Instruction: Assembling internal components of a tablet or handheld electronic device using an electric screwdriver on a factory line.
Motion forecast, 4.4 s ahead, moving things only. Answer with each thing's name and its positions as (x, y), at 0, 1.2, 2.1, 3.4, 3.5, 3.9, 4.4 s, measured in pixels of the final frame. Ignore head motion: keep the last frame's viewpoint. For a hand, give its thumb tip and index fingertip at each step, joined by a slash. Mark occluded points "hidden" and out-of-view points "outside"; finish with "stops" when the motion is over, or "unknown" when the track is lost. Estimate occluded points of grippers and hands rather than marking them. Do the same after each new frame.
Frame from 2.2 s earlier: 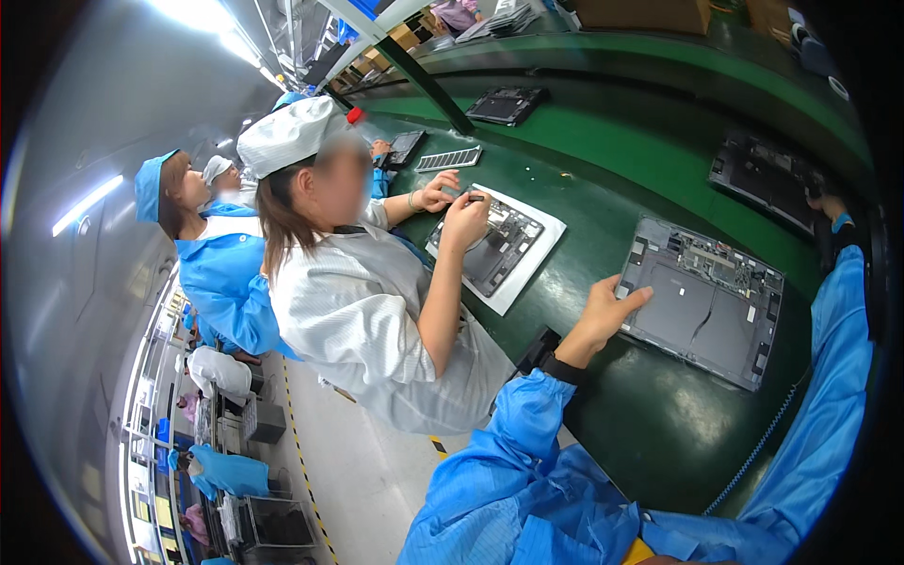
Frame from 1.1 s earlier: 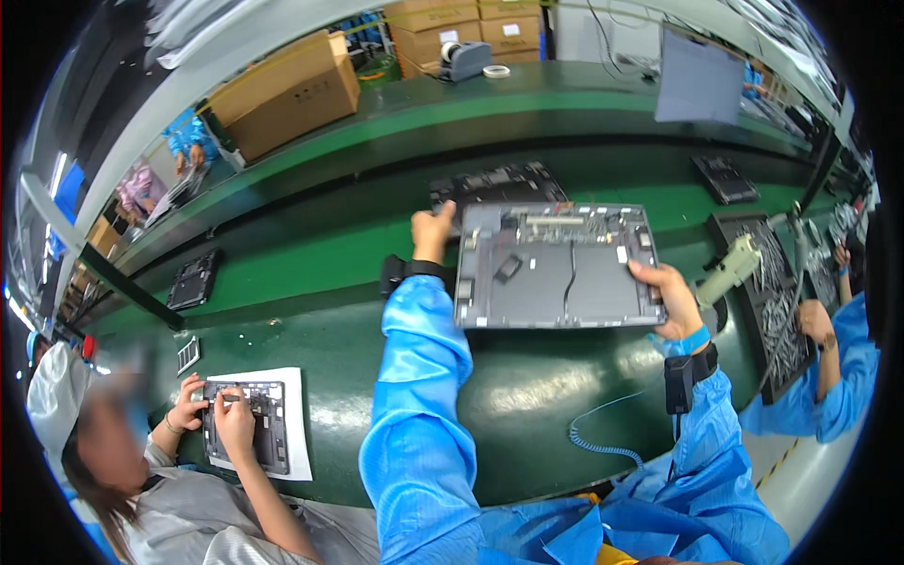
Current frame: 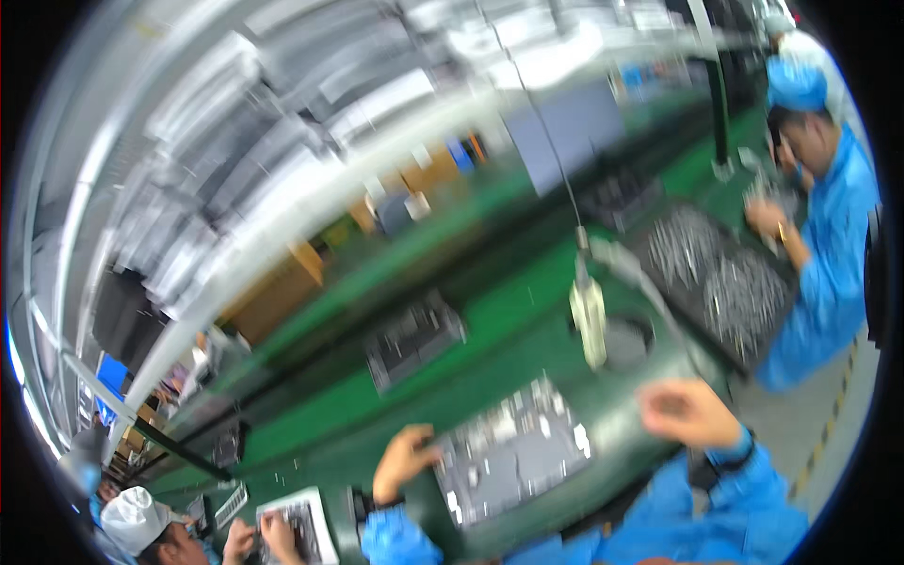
open gray tablet chassis: (511, 452) (523, 434) (523, 434) (523, 434) (523, 434) (523, 434) (494, 447)
pale green electric screwdriver: (588, 318) (588, 318) (588, 318) (588, 318) (588, 318) (578, 327) (626, 276)

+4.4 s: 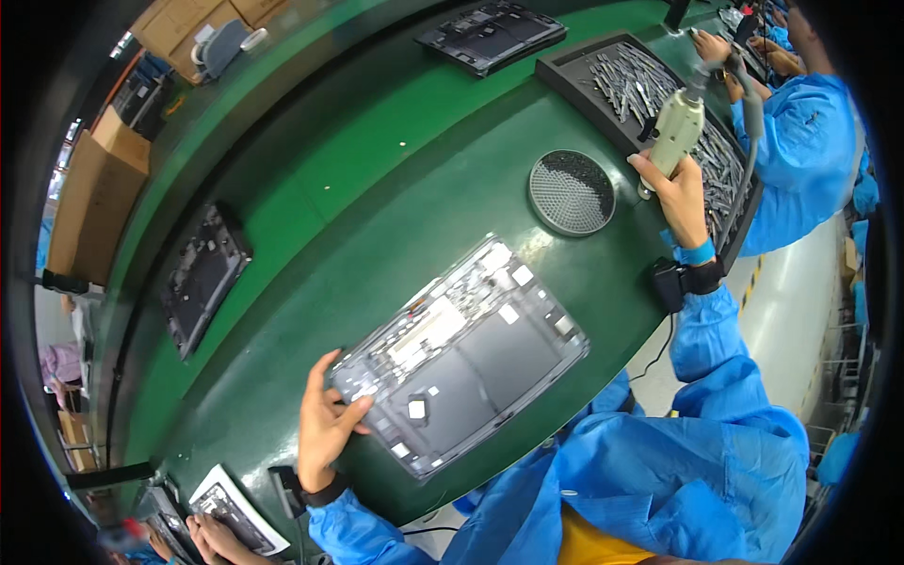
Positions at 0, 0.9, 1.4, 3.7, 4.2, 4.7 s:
open gray tablet chassis: (455, 357) (474, 336) (446, 350) stops
pale green electric screwdriver: (674, 136) (568, 170) stops
small black speaker module: (417, 410) (417, 410) (417, 410) (417, 410) (417, 410) (406, 389)
left hand: (371, 402)/(335, 353) (387, 371)/(367, 342) (335, 427)/(319, 414) (173, 353)/(175, 333) (377, 452)/(394, 462) (387, 400)/(380, 399)
right hand: (639, 163)/(647, 161) (560, 279)/(542, 240) (637, 329)/(628, 303) (596, 402)/(602, 400) (515, 364)/(516, 359) (426, 396)/(415, 371)

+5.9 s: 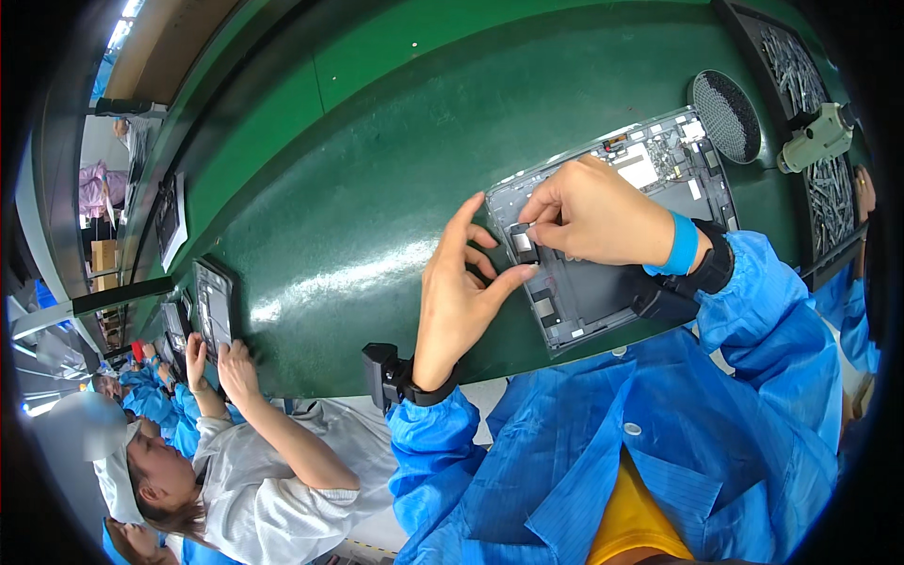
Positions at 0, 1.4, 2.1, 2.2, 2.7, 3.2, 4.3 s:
open gray tablet chassis: (614, 233) (597, 226) (584, 235) (587, 238) (595, 252) (599, 252) (656, 223)
pale green electric screwdriver: (816, 140) (812, 139) hidden (840, 115) (819, 122) (819, 118) (535, 210)
left hand: (519, 271)/(480, 199) (518, 244)/(502, 185) (503, 252)/(494, 190) (507, 252)/(497, 191) (507, 259)/(496, 191) (515, 257)/(504, 187) (537, 230)/(522, 178)
right hand: (544, 232)/(529, 216) (809, 143)/(788, 99) unknown

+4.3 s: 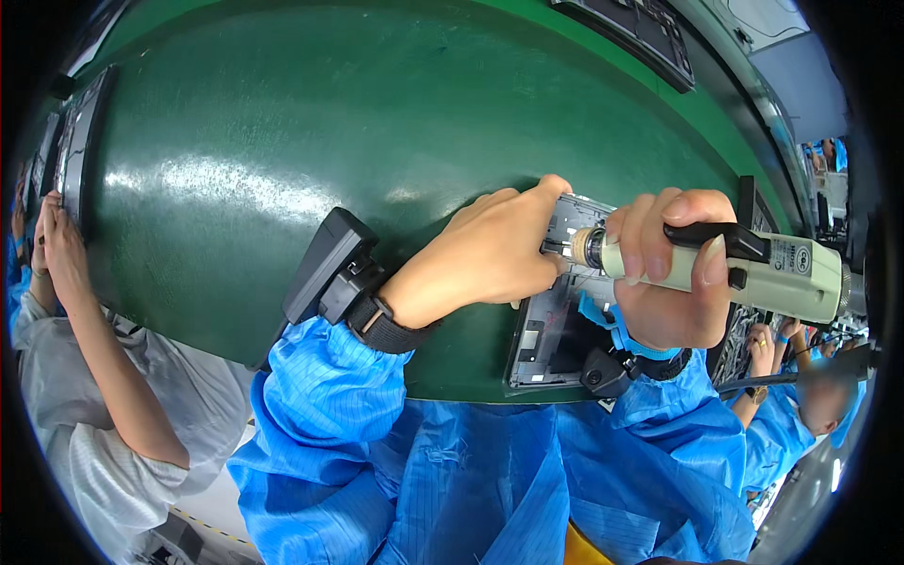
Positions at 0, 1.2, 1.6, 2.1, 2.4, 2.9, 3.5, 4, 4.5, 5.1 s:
open gray tablet chassis: (593, 297) (522, 262) (522, 262) (511, 273) (512, 275) (519, 280) (566, 292) (600, 289) (605, 286) (571, 257)
pale green electric screwdriver: (734, 266) (816, 303) (801, 314) (788, 288) (785, 284) (782, 283) (788, 304) (718, 294) (695, 292) (766, 311)
left hand: (548, 254)/(556, 198) (679, 385)/(667, 334) (594, 256)/(588, 231) (490, 233)/(513, 168) (495, 237)/(513, 179) (502, 236)/(521, 178) (539, 277)/(544, 175) (549, 295)/(556, 172) (546, 291)/(552, 175) (506, 259)/(483, 190)
right hand: (715, 255)/(672, 200) (774, 225)/(788, 206) (789, 276)/(781, 261) (761, 251)/(754, 240) (757, 247)/(751, 236) (756, 249)/(748, 239) (809, 289)/(801, 248) (699, 278)/(668, 231) (674, 281)/(657, 243) (773, 289)/(762, 210)

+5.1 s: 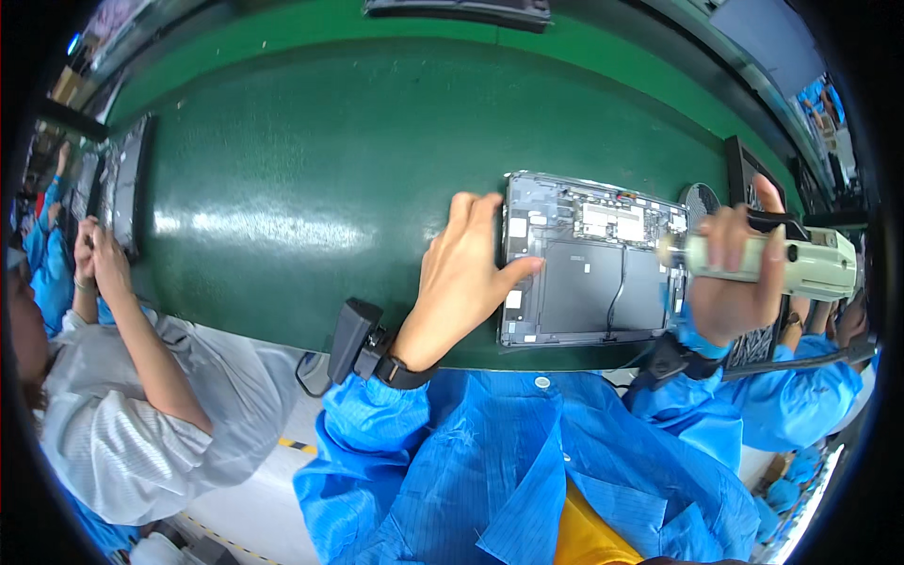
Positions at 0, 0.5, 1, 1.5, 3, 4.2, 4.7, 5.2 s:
open gray tablet chassis: (596, 263) (537, 252) (539, 206) (623, 57) (564, 30) (535, 13) stops
open gray tablet chassis: (456, 10) (456, 10) (456, 10) (456, 10) outside (570, 284) stops
pale green electric screwdriver: (774, 260) (747, 264) (752, 281) stops
small black speaker module: hidden hidden hidden hidden outside outside (559, 290) (501, 234)
left hand: (524, 264)/(494, 202) (512, 262)/(460, 257) (503, 192)/(459, 158) (591, 26)/(563, 18) outside/(295, 5) (489, 293)/(439, 302) (507, 255)/(504, 243) (502, 256)/(504, 229)
right hand: (778, 238)/(751, 163) (706, 271)/(716, 256) (652, 296)/(669, 268) (644, 86)/(652, 84) (643, 68)/(658, 64) (626, 311)/(639, 286) (577, 291)/(584, 275) (535, 223)/(523, 225)

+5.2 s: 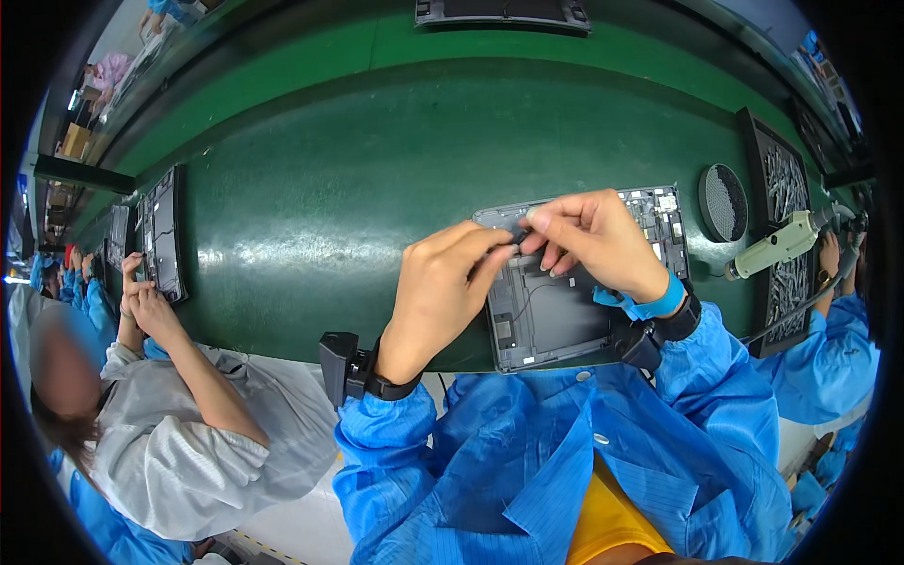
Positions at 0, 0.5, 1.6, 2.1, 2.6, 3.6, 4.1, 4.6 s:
open gray tablet chassis: (582, 278) (582, 278) (579, 278) (578, 275) (581, 277) (588, 270) (592, 264) (593, 263)
pale green electric screwdriver: (775, 246) (775, 246) (775, 246) (775, 246) (775, 246) (751, 240) (792, 191) (766, 181)
small black speaker module: (520, 236) (495, 241) (493, 272) (491, 268) (490, 271) (494, 244) stops
left hand: (507, 257)/(504, 232) (483, 246)/(481, 232) (506, 295)/(487, 250) (505, 293)/(485, 250) (499, 279)/(466, 212) (508, 247)/(497, 201) (487, 250)/(476, 204) (478, 251)/(463, 202)
right hand: (532, 222)/(525, 225) (511, 244)/(505, 238) (509, 261)/(512, 255) (513, 262)/(508, 254) (514, 260)/(512, 254) (755, 234)/(739, 210) (799, 168)/(765, 155) (762, 153)/(730, 142)

